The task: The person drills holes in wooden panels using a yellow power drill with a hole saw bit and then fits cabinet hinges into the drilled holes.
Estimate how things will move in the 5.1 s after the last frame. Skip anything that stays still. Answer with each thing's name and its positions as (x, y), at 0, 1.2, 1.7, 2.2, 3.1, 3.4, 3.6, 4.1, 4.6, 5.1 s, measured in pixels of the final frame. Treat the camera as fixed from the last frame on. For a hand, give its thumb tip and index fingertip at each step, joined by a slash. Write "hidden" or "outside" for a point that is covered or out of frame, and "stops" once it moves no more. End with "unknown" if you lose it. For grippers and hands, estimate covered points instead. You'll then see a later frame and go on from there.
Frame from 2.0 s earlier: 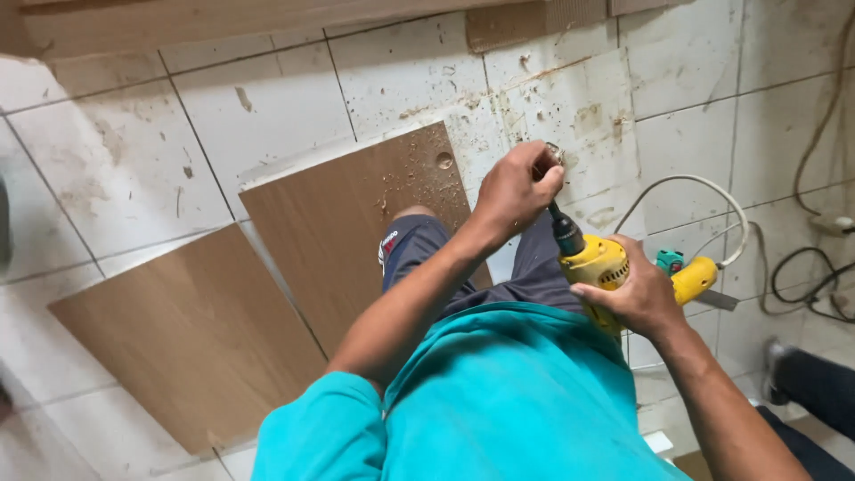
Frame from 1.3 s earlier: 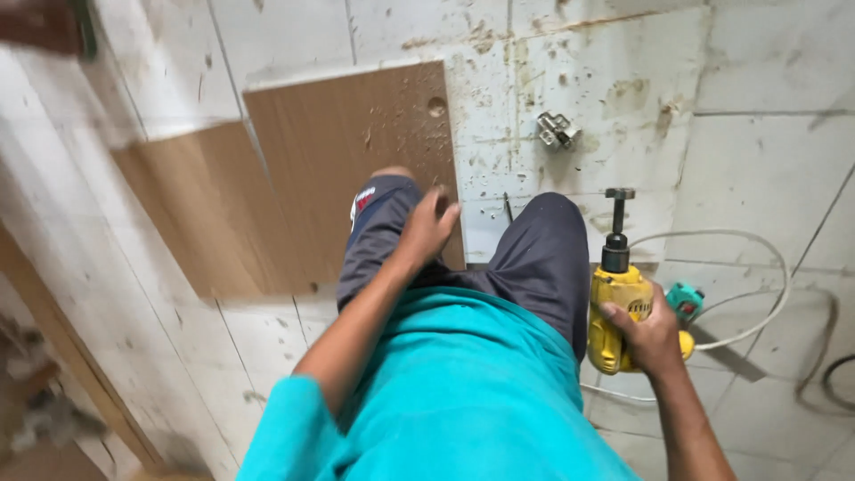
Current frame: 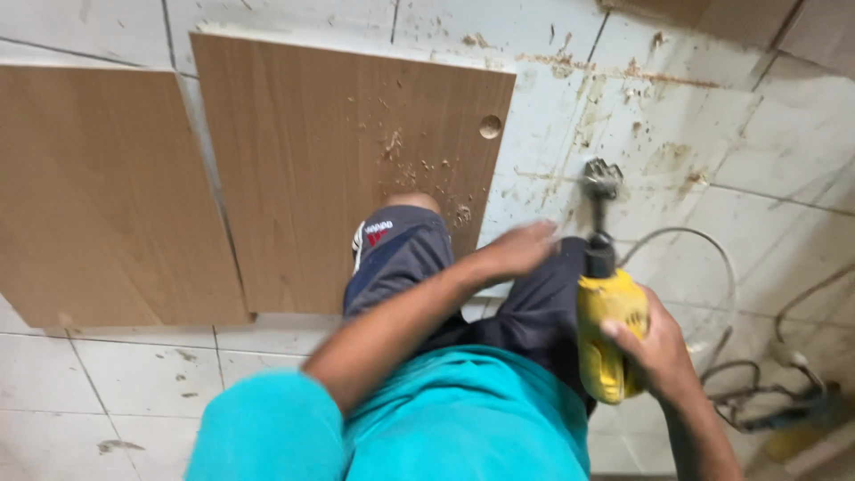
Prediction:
yellow power drill: (612, 327) (553, 200) (556, 171) (532, 179) (549, 156) (557, 160) (553, 167) (533, 156) (550, 157) (526, 182)
left hand: (557, 243)/(557, 226) (501, 128)/(525, 144) (516, 121)/(531, 137) (488, 126)/(518, 131) (492, 109)/(528, 108) (499, 109)/(525, 115) (498, 120)/(524, 123) (480, 120)/(515, 121) (494, 114)/(514, 119) (477, 140)/(521, 138)
right hand: (608, 324)/(621, 284) (549, 254)/(593, 188) (563, 228)/(603, 156) (554, 251)/(584, 166) (589, 224)/(595, 128) (599, 230)/(610, 134) (589, 239)/(601, 146) (567, 226)/(574, 127) (586, 219)/(595, 130) (549, 258)/(567, 163)

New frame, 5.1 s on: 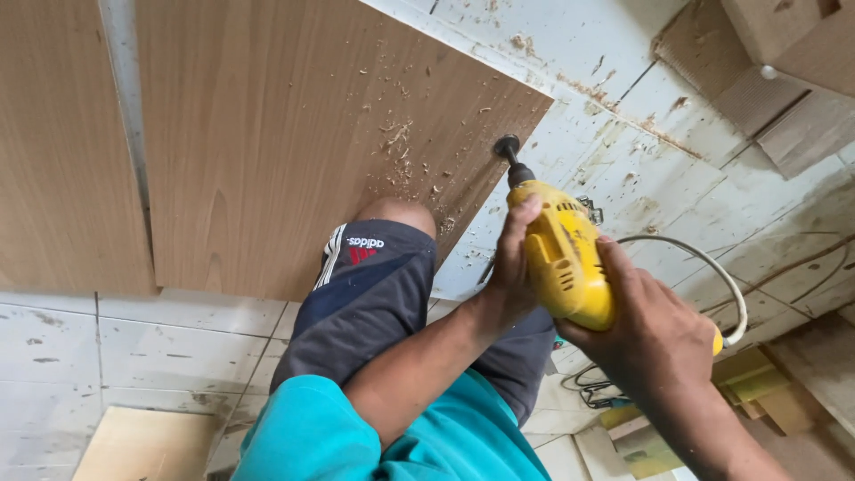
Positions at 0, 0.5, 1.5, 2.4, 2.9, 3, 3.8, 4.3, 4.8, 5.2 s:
yellow power drill: (564, 254) (597, 230) (577, 239) (583, 254) (619, 329) (618, 344) (744, 473) (705, 454) (695, 438) (668, 424)
left hand: (534, 202)/(577, 210) (553, 174)/(588, 192) (535, 178)/(579, 195) (559, 203)/(578, 208) (570, 218)/(596, 257) (597, 238)/(601, 270) (742, 350)/(724, 315) (702, 312)/(702, 307) (593, 263)/(565, 207) (523, 186)/(513, 146)
right hand: (559, 329)/(605, 241) (601, 296)/(642, 200) (568, 304)/(614, 217) (578, 316)/(623, 239) (615, 420)/(678, 338) (603, 410)/(672, 361) outside/(727, 448) outside/(699, 453) outside/(673, 442) (667, 480)/(663, 424)

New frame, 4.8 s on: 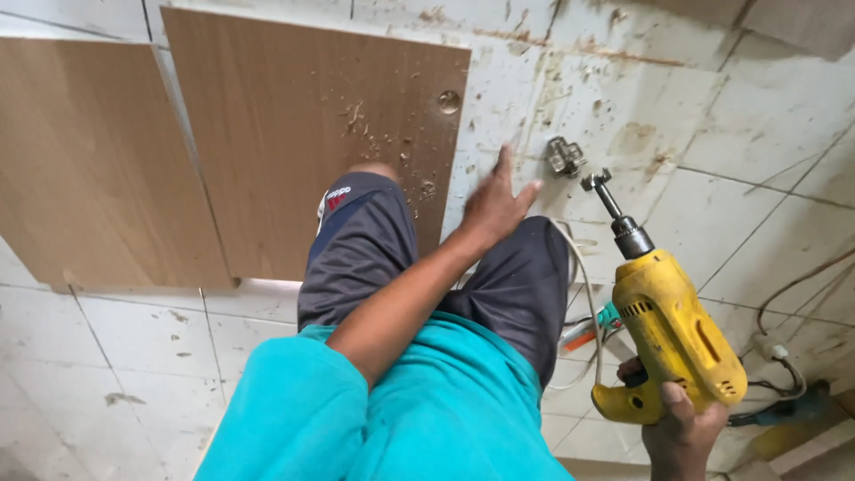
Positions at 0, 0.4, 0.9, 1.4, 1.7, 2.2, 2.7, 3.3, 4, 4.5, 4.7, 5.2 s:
yellow power drill: (671, 331) (627, 316) (626, 312) (631, 304) (595, 271) (495, 179) (482, 155) (489, 136) (446, 124) (488, 141) (487, 161) (458, 129)
left hand: (539, 184)/(506, 143) (475, 141)/(444, 104) (455, 118)/(452, 118) (474, 160)/(461, 112) (491, 175)/(511, 193) (446, 114)/(472, 127) (428, 102)/(466, 122) (443, 90)/(470, 107) (393, 85)/(425, 97) (442, 103)/(473, 110) (440, 116)/(474, 116) (416, 95)/(444, 101)
right hand: (668, 384)/(660, 348) (621, 368)/(634, 324) (624, 359)/(632, 322) (629, 349)/(639, 319) (584, 325)/(631, 294) (487, 226)/(523, 165) (475, 207)/(506, 135) (500, 190)/(516, 112) (469, 176)/(477, 91) (501, 192)/(503, 112) (501, 214)/(507, 138) (458, 176)/(465, 96)

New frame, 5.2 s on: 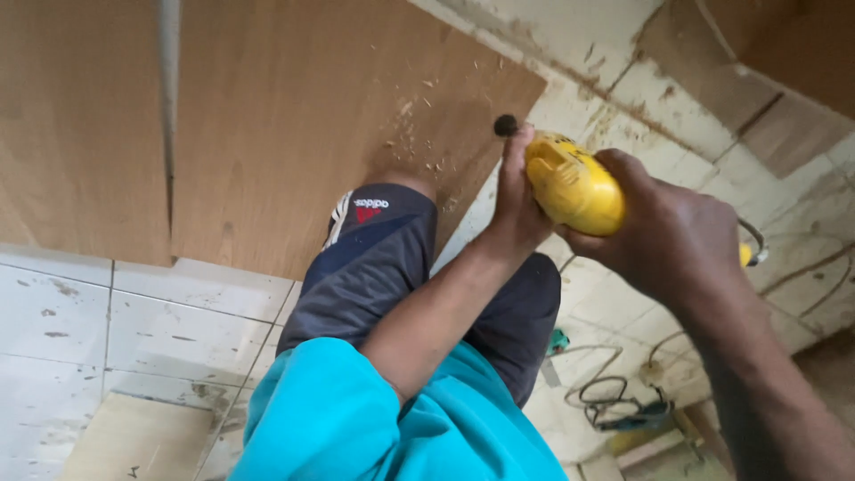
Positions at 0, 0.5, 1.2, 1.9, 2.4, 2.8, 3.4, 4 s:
yellow power drill: (572, 184) (578, 207) (597, 280) (626, 295) (605, 261) (616, 266) (623, 294) (610, 307)
left hand: (523, 125)/(557, 145) (547, 147)/(569, 168) (558, 165)/(575, 188) (494, 191)/(493, 130) (469, 166)/(477, 127) (479, 175)/(483, 129) (469, 187)/(482, 112) (467, 214)/(484, 143)
right hand: (567, 237)/(599, 157) (570, 261)/(614, 192) (583, 347)/(653, 276) (605, 277)/(646, 276) (589, 250)/(622, 246) (596, 253)/(616, 247) (630, 248)/(675, 232) (619, 247)/(662, 228)

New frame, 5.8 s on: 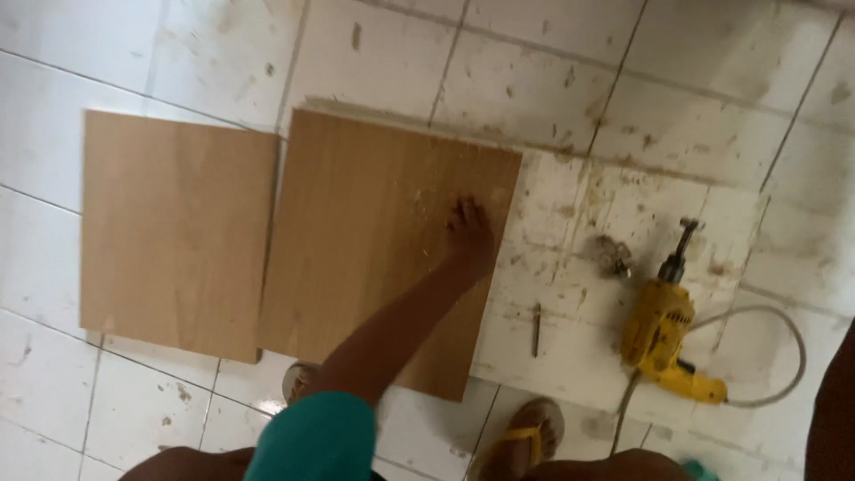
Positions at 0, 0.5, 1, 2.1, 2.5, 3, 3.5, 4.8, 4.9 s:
wooden panel with hinge hole: (385, 251) (385, 251) (385, 251) (360, 221) (356, 243) (345, 220) (285, 219) (279, 233) (277, 249)
left hand: (488, 234)/(478, 201) (481, 256)/(473, 212) (469, 263)/(456, 223) (208, 174)/(234, 200) (128, 225)/(185, 266) (97, 220)/(156, 246) outside outside outside

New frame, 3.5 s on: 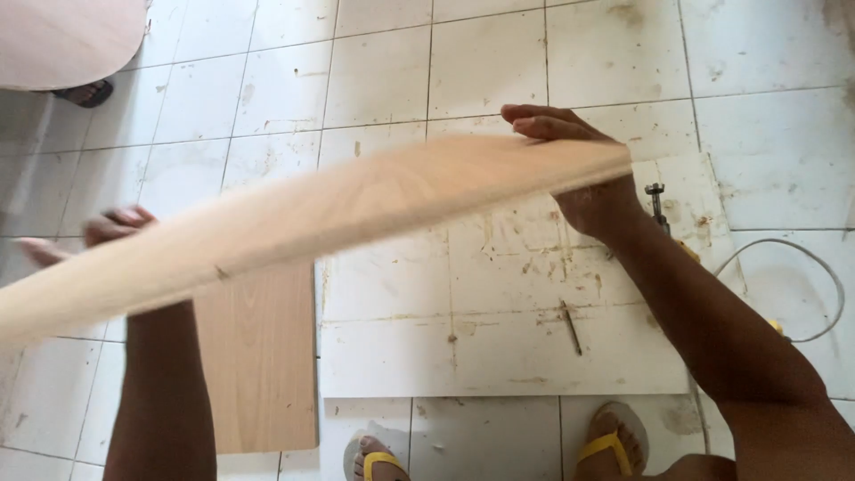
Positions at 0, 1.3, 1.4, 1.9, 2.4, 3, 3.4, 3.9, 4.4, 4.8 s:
wooden panel with hinge hole: (327, 214) (336, 239) (336, 259) (338, 275) (361, 274) (405, 278) (404, 280) (309, 291) (314, 287) (374, 292)
left hand: (76, 230)/(98, 190) (101, 243)/(123, 222) (126, 241)/(144, 235) (197, 261)/(207, 281) (236, 252)/(241, 269) (307, 252)/(305, 272) (310, 257)/(310, 277) (211, 274)/(231, 264) (197, 282)/(220, 272) (253, 279)/(264, 309)
right hand: (529, 165)/(519, 129) (511, 172)/(497, 166) (495, 182)/(490, 184) (466, 214)/(468, 223) (488, 221)/(484, 214) (512, 225)/(510, 219) (502, 225)/(500, 219) (430, 303)/(419, 282) (469, 254)/(464, 225) (482, 249)/(469, 254)

